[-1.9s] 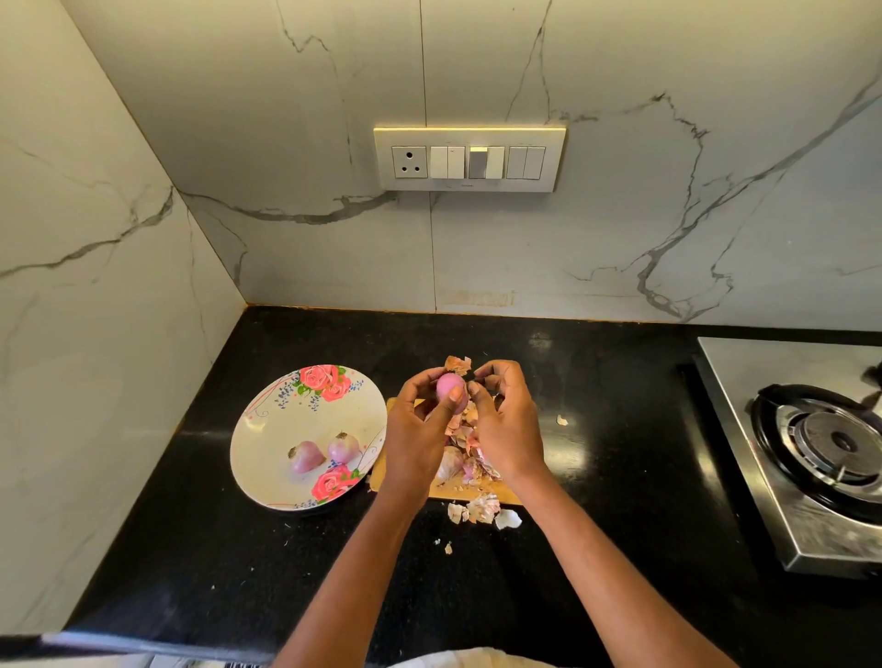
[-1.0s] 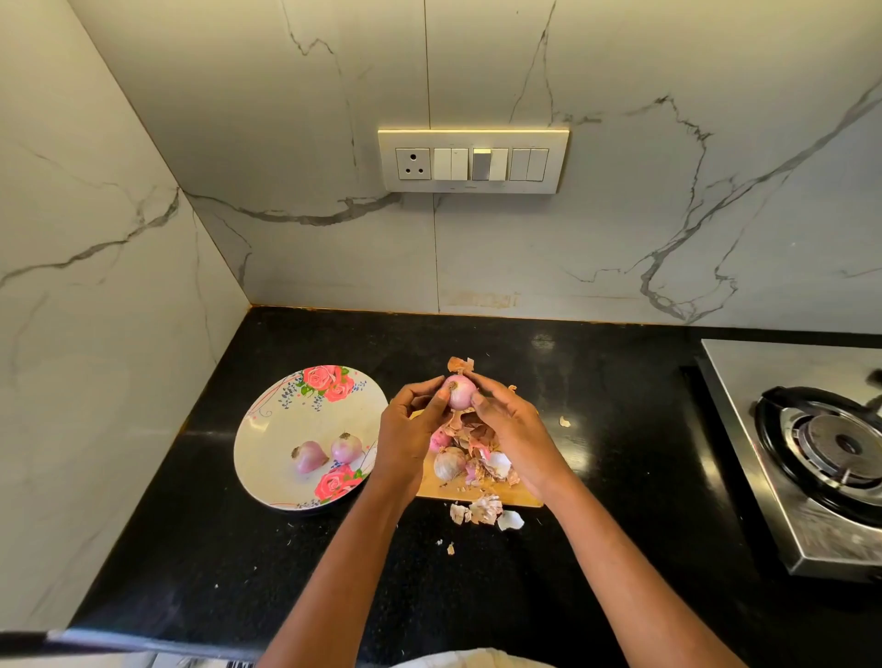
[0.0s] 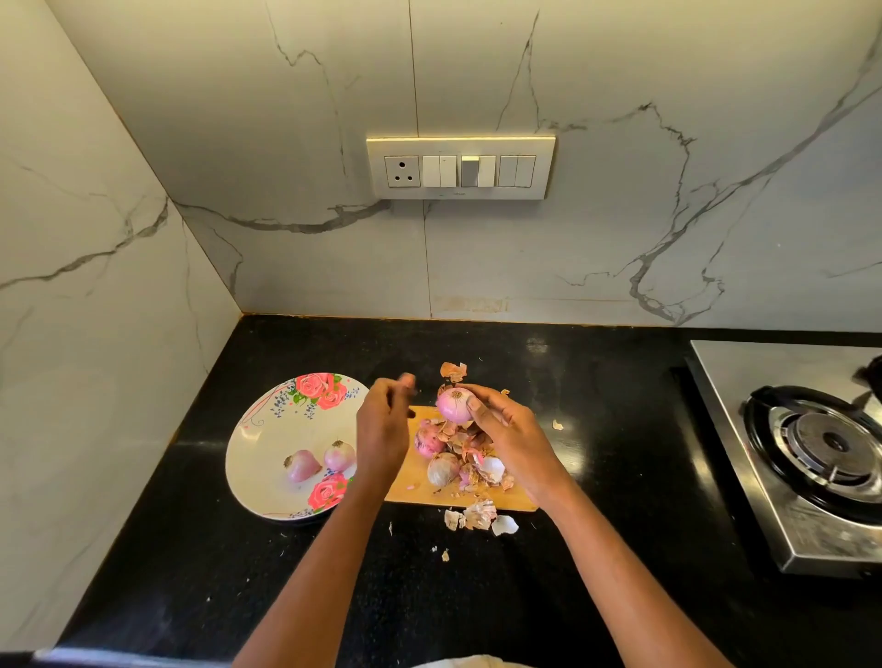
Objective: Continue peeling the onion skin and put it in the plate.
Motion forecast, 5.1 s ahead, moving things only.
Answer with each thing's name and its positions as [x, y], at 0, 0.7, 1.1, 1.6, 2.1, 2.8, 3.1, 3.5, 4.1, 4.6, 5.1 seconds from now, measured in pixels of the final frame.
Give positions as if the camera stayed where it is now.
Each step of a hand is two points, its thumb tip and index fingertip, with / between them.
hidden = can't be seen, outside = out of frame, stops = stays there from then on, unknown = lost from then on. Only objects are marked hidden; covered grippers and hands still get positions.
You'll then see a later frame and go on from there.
pink peeled onion: [455, 405] [458, 410] [453, 406] [458, 409] [454, 407] [451, 398] [454, 401] [441, 420] [323, 420] [308, 444] [315, 438]
left hand: [404, 377]/[414, 393] [437, 405]/[439, 402] [429, 398]/[435, 396] [447, 399]/[451, 387] [420, 383]/[427, 401] [435, 389]/[454, 394] [436, 392]/[453, 404] [418, 415]/[424, 419] [312, 464]/[301, 456] [298, 455]/[290, 446] [409, 446]/[416, 434]
right hand: [471, 401]/[458, 389] [464, 399]/[453, 392] [460, 396]/[449, 390] [464, 393]/[454, 394] [468, 396]/[454, 396] [457, 395]/[457, 381] [461, 397]/[457, 383] [433, 442]/[437, 405] [320, 425]/[328, 402] [316, 429]/[318, 414] [440, 441]/[434, 425]

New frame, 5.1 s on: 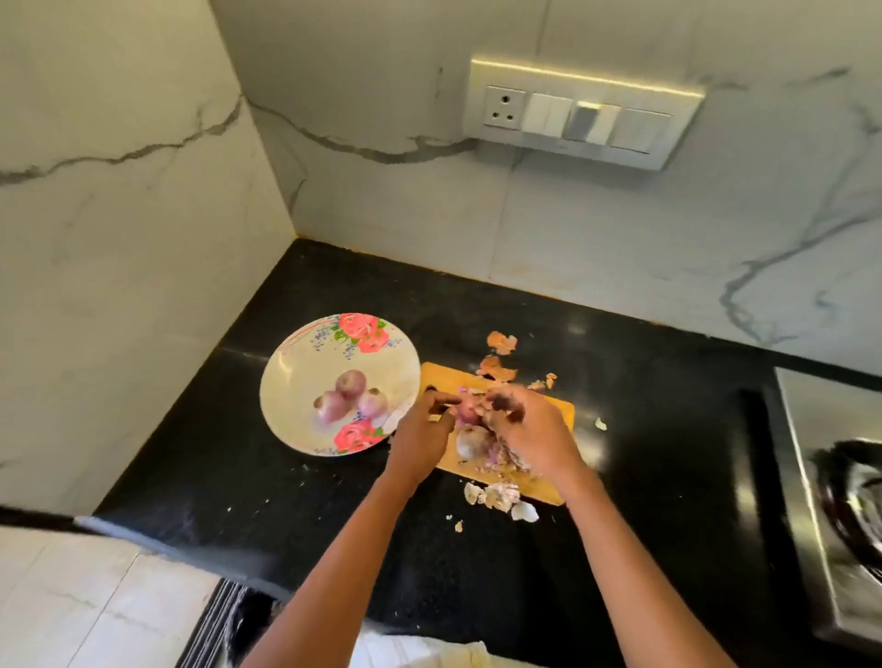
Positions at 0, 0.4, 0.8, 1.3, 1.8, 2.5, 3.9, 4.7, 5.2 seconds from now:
onion with pale brown skin: [473, 442] [479, 444] [493, 407] [512, 398] [500, 380] [494, 380] [493, 360] [491, 363] [498, 361]
left hand: [453, 412]/[462, 402] [456, 433]/[463, 425] [489, 394]/[499, 389] [514, 381]/[520, 383] [499, 369]/[504, 367] [497, 372]/[499, 358] [503, 369]/[496, 339] [499, 368]/[496, 342] [495, 347]/[500, 345]
right hand: [486, 416]/[483, 398] [475, 463]/[478, 416] [494, 418]/[509, 400] [535, 390]/[532, 388] [519, 387]/[520, 371] [543, 374]/[536, 371] [519, 373]/[521, 358] [540, 362]/[536, 356] [517, 367]/[539, 340]

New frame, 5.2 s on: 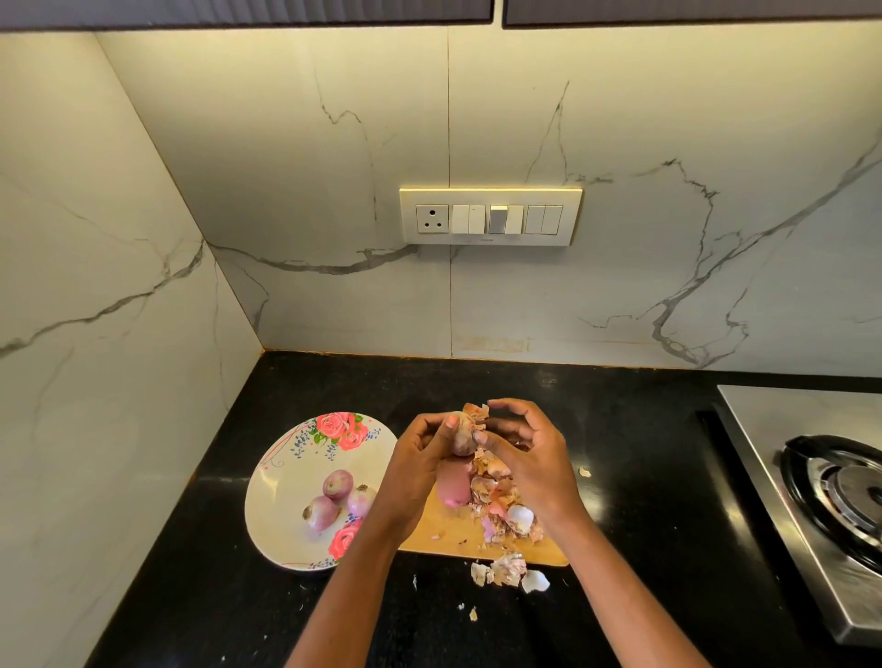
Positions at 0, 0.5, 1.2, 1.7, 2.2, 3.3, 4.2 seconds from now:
left hand: [453, 421]/[459, 418] [435, 410]/[451, 416] [447, 407]/[461, 414] [458, 418]/[473, 413] [454, 411]/[473, 412] [447, 415]/[448, 413] [445, 419]/[448, 403]
right hand: [477, 434]/[490, 405] [473, 437]/[480, 417] [471, 430]/[470, 400] [485, 418]/[484, 407] [480, 410]/[480, 405] [468, 435]/[471, 399] [468, 417]/[479, 398]

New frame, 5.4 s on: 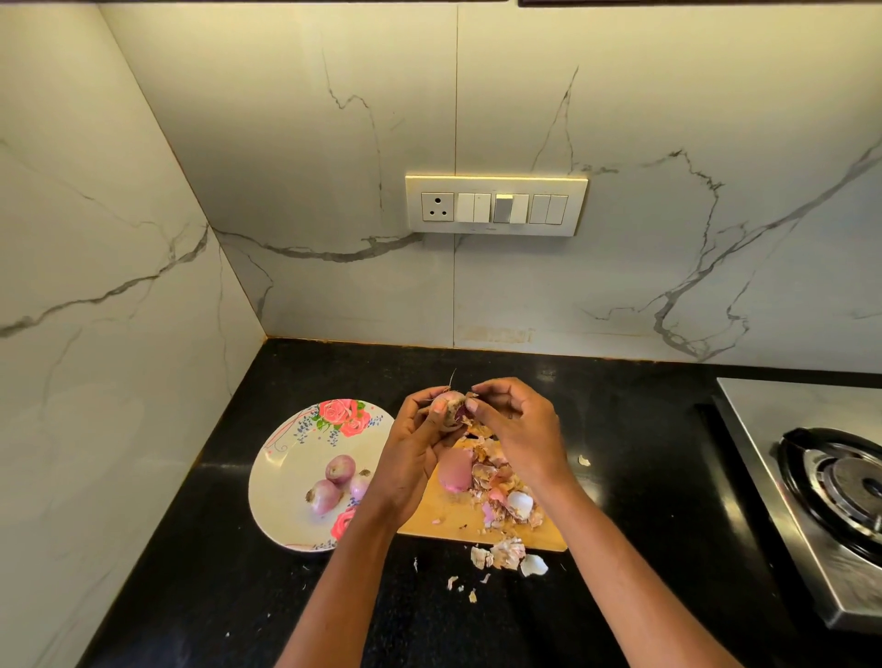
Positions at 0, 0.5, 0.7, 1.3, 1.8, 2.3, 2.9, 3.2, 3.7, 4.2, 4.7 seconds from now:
right hand: [469, 402]/[473, 390] [479, 402]/[479, 394] [470, 402]/[470, 391] [471, 403]/[477, 388] [516, 406]/[507, 400] [473, 407]/[473, 397] [468, 410]/[471, 400] [473, 414]/[473, 403] [485, 413]/[488, 401] [467, 407]/[466, 396] [464, 415]/[464, 402]

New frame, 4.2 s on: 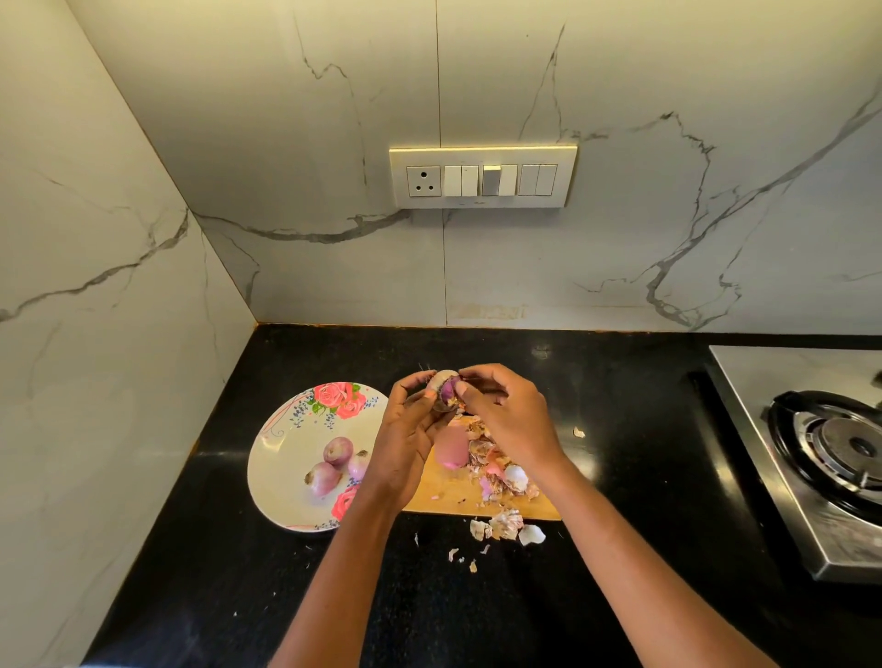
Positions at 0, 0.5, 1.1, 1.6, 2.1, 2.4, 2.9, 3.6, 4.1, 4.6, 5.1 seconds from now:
right hand: [463, 384]/[461, 373] [460, 392]/[460, 379] [492, 395]/[490, 388] [458, 393]/[466, 376] [454, 397]/[476, 378] [475, 382]/[478, 374] [460, 396]/[460, 385] [467, 392]/[467, 377] [464, 390]/[477, 371] [476, 380]/[476, 370] [465, 393]/[462, 377]

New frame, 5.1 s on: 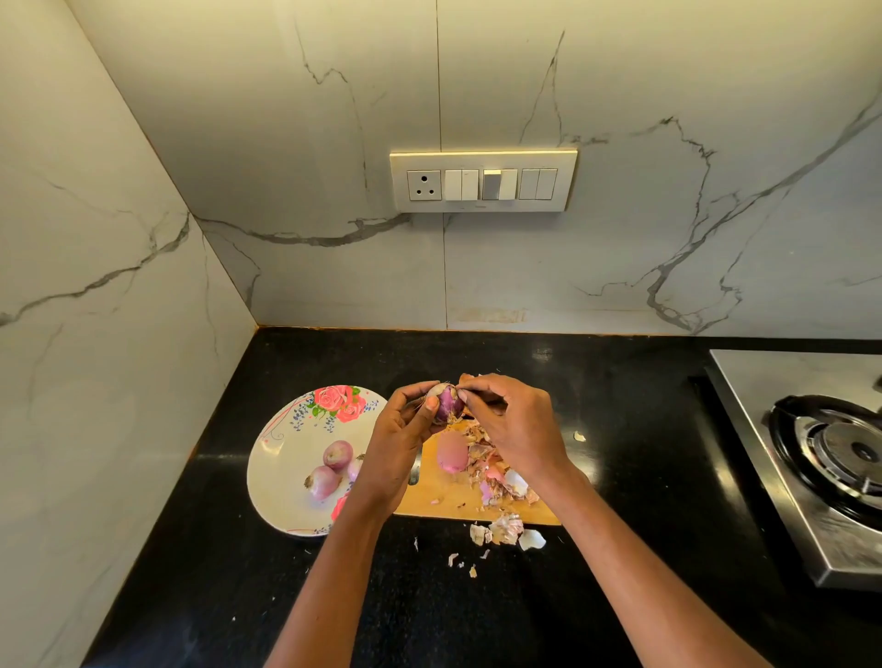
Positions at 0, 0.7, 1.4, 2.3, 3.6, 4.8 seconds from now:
right hand: [465, 397]/[463, 381] [464, 396]/[463, 378] [473, 389]/[498, 367] [459, 390]/[457, 368] [466, 386]/[461, 382] [485, 393]/[486, 390]

